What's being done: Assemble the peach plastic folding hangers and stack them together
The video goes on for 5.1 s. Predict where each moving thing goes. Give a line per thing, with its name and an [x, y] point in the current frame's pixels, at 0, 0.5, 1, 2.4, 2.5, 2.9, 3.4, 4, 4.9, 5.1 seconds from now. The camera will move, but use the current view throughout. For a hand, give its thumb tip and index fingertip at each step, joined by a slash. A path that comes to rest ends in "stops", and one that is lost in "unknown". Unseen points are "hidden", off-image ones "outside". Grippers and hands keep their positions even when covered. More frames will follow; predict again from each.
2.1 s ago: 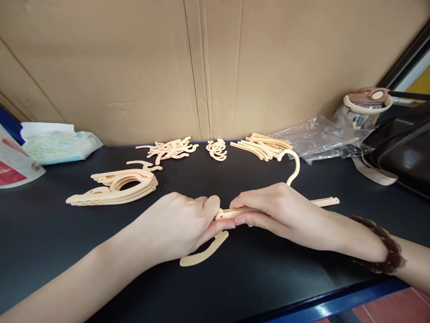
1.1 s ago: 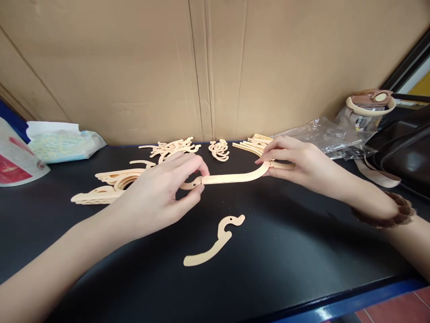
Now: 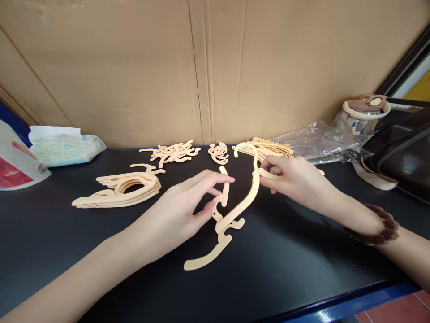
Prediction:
peach plastic folding hanger: [256, 175] [251, 176] [241, 192] [224, 194] [221, 192] [206, 204] [164, 190] [149, 190] [152, 195] [155, 195]
peach curved hanger clip piece: [218, 248] [218, 248] [218, 248] [218, 248] [218, 248] [218, 248] [218, 248] [222, 232] [257, 178] [257, 177]
left hand: [219, 201]/[234, 183] [213, 202]/[239, 185] [202, 189]/[221, 185] [240, 197]/[244, 187] [237, 195]/[240, 183] [238, 203]/[214, 210] [224, 180]/[229, 189] [221, 180]/[219, 181] [220, 175]/[230, 177] [222, 180]/[231, 179]
right hand: [260, 176]/[266, 178] [251, 182]/[261, 183] [245, 197]/[243, 192] [246, 213]/[223, 190] [245, 210]/[225, 186] [241, 214]/[243, 188] [258, 182]/[247, 164] [242, 218]/[244, 216] [252, 181]/[240, 175] [252, 181]/[241, 176]

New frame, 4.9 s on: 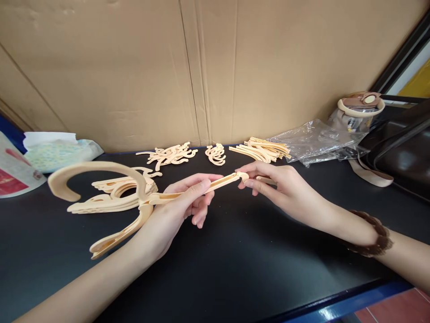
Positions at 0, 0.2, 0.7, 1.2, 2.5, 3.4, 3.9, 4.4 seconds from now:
peach plastic folding hanger: [146, 200] [150, 201] [151, 200] [150, 197] [155, 200] [167, 201] [182, 180] [222, 162]
peach curved hanger clip piece: [252, 179] [252, 179] [244, 182] [244, 187] [259, 193] [220, 186] [239, 165] [267, 140]
left hand: [215, 178]/[225, 180] [217, 182]/[227, 182] [216, 185]/[230, 179] [215, 189]/[232, 186] [223, 190]/[229, 192] [226, 184]/[231, 201] [231, 196]/[227, 185] [195, 162]/[198, 173]
right hand: [247, 183]/[236, 177] [247, 183]/[237, 178] [246, 186]/[247, 190] [246, 191]/[251, 194] [242, 199]/[250, 191] [240, 192]/[237, 187] [250, 169]/[254, 182] [280, 131]/[280, 152]

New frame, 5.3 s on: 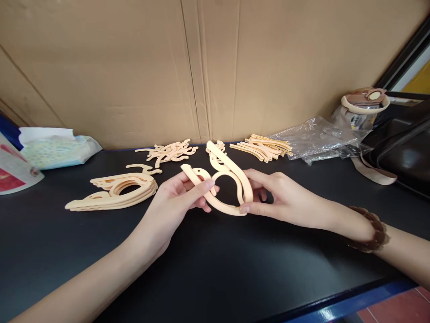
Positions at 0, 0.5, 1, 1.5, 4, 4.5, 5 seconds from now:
peach plastic folding hanger: [225, 186] [225, 171] [225, 190] [226, 198] hidden [120, 186] [120, 186]
peach curved hanger clip piece: [218, 161] [213, 151] hidden hidden hidden hidden hidden
left hand: [220, 179]/[214, 186] [222, 190]/[196, 154] [217, 202]/[227, 159] [218, 213]/[235, 178] unknown
right hand: [239, 209]/[232, 189] [244, 184]/[241, 168] [245, 189]/[227, 172] [245, 186]/[230, 165] [236, 210]/[223, 210] [236, 210]/[223, 210] [238, 213]/[225, 212]

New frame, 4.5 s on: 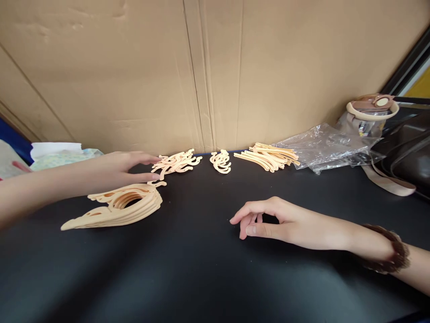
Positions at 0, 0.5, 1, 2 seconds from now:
peach curved hanger clip piece: hidden hidden [192, 139] [234, 195]
left hand: [160, 170]/[160, 163] [187, 163]/[181, 168] [194, 141]/[187, 146] [237, 199]/[227, 201]
right hand: [246, 229]/[231, 228] [248, 233]/[233, 230] [248, 234]/[234, 230] [255, 196]/[248, 197]

